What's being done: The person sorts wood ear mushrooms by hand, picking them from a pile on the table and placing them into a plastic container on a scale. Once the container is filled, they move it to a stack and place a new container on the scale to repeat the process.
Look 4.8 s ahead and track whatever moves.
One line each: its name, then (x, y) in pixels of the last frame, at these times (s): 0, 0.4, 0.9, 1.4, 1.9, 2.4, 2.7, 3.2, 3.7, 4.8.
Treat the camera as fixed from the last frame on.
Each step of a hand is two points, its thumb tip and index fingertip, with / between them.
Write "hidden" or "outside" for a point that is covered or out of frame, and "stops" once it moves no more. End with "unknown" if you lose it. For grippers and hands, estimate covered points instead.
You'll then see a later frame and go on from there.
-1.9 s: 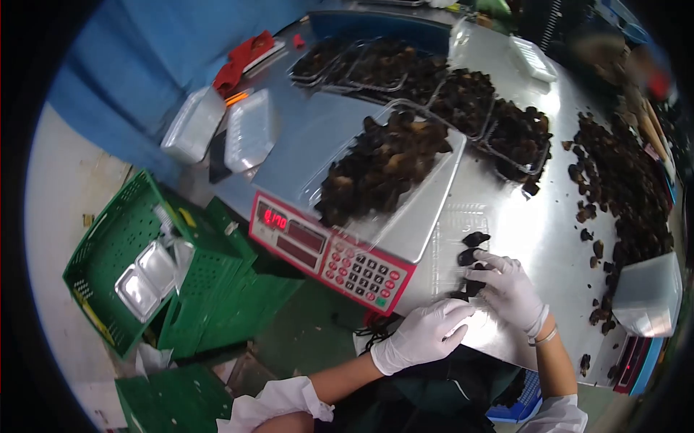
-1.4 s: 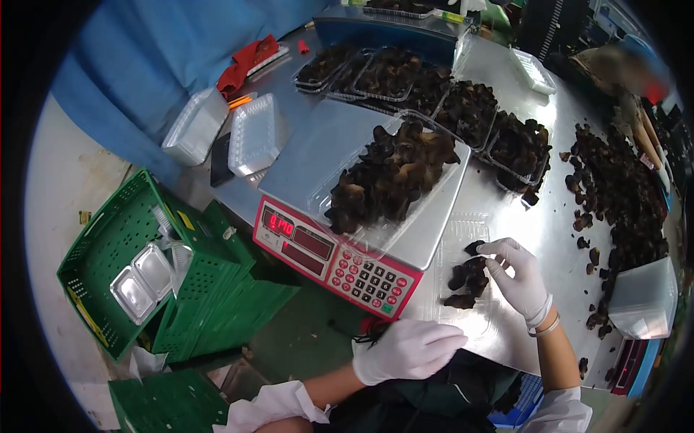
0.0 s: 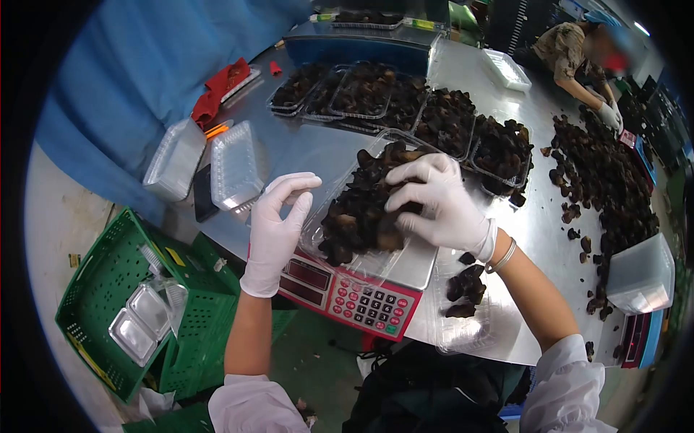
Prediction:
clear plastic tray full of mushrooms: (367, 208) (367, 208) (367, 208) (367, 208) (367, 208) (397, 163) (413, 105) (416, 113) stops
clear plastic tray: (466, 294) (466, 294) (466, 294) (466, 294) (466, 294) (466, 294) (466, 294) (466, 294) (460, 288) (395, 212)
left hand: (307, 197)/(316, 184) (299, 196)/(307, 184) (293, 203)/(301, 191) (271, 193)/(277, 180) (300, 162)/(307, 145) (357, 157)/(363, 153) (391, 95)/(393, 92) (391, 91)/(395, 86) (426, 233)/(440, 218) (487, 341)/(494, 336)
right hand: (404, 227)/(391, 211) (428, 226)/(405, 213) (425, 235)/(413, 233) (443, 230)/(440, 228) (431, 238)/(423, 254) (437, 167)/(439, 184) (448, 102)/(447, 112) (497, 207)/(499, 226) (492, 283)/(496, 293) (478, 214)/(462, 228)

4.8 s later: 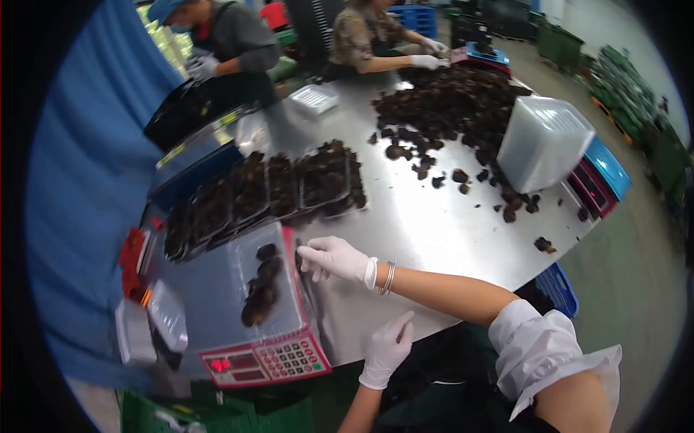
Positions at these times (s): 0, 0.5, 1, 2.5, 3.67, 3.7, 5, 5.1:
handful of dark wood ear mushrooms: hidden hidden hidden hidden (447, 196) (447, 197) (429, 224) (429, 224)
left hand: (409, 325)/(412, 318) (410, 324)/(414, 318) (408, 322)/(413, 314) (424, 242)/(427, 233) (427, 236)/(414, 213) (424, 232)/(409, 210) (402, 230)/(389, 211) (407, 233)/(396, 210)
right hand: (299, 251)/(306, 265) (487, 246)/(499, 217) (432, 185)/(430, 175) (483, 93)/(504, 84) (436, 223)/(427, 199) (436, 228)/(425, 207) (436, 171)/(436, 150) (444, 160)/(452, 135)

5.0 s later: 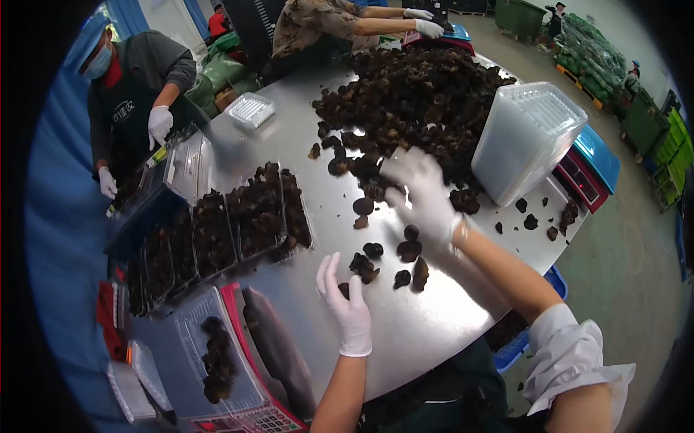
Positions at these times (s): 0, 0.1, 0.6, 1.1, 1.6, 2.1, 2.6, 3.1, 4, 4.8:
handful of dark wood ear mushrooms: (387, 265) (387, 265) (370, 275) (371, 281) (371, 281) (371, 281) (371, 281) (372, 283) (362, 299) (356, 311)
left hand: (355, 278)/(336, 256) (362, 279)/(344, 254) (337, 278)/(329, 257) (329, 296)/(319, 277) (326, 293)/(317, 274) (328, 290)/(320, 272) (338, 293)/(329, 272) (321, 299)/(329, 296) (326, 292)/(326, 280) (334, 304)/(324, 278)
right hand: (389, 197)/(386, 168) (400, 172)/(408, 139) (403, 276)/(395, 248) (373, 229)/(367, 213) (340, 257)/(343, 258) (354, 255)/(341, 251) (540, 241)/(542, 226) (409, 300)/(405, 265) (428, 298)/(419, 284) (394, 263)/(391, 234)

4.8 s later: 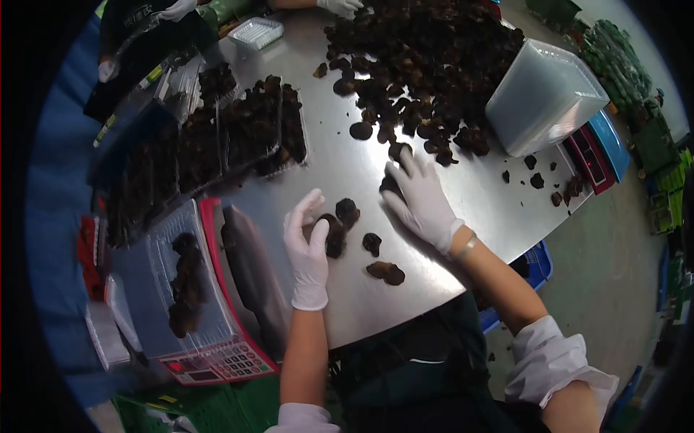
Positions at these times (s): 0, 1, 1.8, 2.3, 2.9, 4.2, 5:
handful of dark wood ear mushrooms: (347, 236) (355, 226) (368, 230) (366, 223) (379, 226) (393, 228) (357, 238)
left hand: (323, 224)/(316, 193) (326, 218)/(323, 196) (330, 215)/(328, 196) (329, 216)/(328, 198) (329, 217)/(328, 196) (377, 203)/(385, 174) (334, 238)/(331, 212)
right hand: (396, 186)/(397, 153) (381, 232)/(373, 187) (453, 157)/(453, 135) (398, 258)/(390, 224) (432, 186)/(420, 158) (415, 231)/(427, 181) (355, 290)/(344, 258)

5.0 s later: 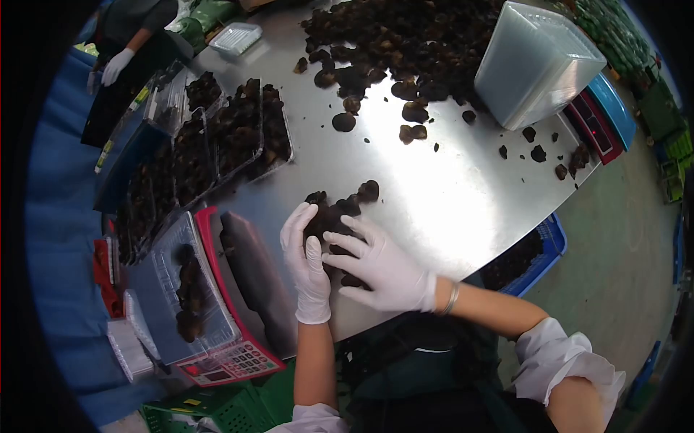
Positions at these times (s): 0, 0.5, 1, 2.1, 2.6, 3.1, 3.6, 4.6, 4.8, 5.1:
handful of dark wood ear mushrooms: (342, 233) (348, 235) (353, 244) (376, 228) (376, 228) (365, 237) (348, 245) (348, 245) (346, 238) (353, 240)
left hand: (318, 235)/(316, 208) (324, 216)/(312, 191) (338, 228)/(340, 217) (395, 158)/(401, 137) (388, 164)/(387, 137) (343, 205)/(338, 176) (297, 248)/(290, 226) (312, 254)/(297, 231) (332, 243)/(317, 218) (347, 234)/(340, 208)
right hand: (347, 285)/(333, 254) (386, 191)/(373, 183) (386, 236)/(372, 237) (432, 86)/(426, 69) (443, 174)/(444, 131) (396, 117)/(393, 101) (423, 195)/(422, 186) (384, 192)/(366, 180) (561, 191)/(563, 169) (409, 224)/(426, 208)

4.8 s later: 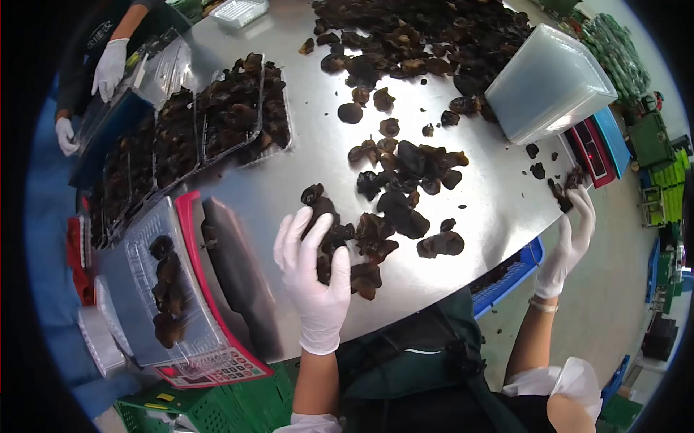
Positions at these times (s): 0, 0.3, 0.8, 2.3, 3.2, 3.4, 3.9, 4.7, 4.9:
clear plastic tray: (166, 288) (166, 288) (166, 288) (166, 288) (184, 282) stops
handful of dark wood ear mushrooms: (347, 240) (358, 244) (349, 242) (309, 221) (176, 271) (180, 278) stops
left hand: (337, 247)/(322, 218) (356, 238)/(351, 210) (323, 259)/(314, 231) (318, 257)/(256, 200) (222, 353)/(140, 322) (167, 346)/(122, 326) (231, 408)/(209, 381) (357, 318)/(353, 308) (357, 317)/(354, 305)
right hand: (566, 214)/(571, 194) (413, 230)/(431, 214) (430, 198)/(430, 179) (325, 261)/(274, 218) (193, 278)/(121, 253) (142, 301)/(127, 262) (222, 172)/(217, 165) (336, 235)/(321, 216) (281, 252)/(255, 221)

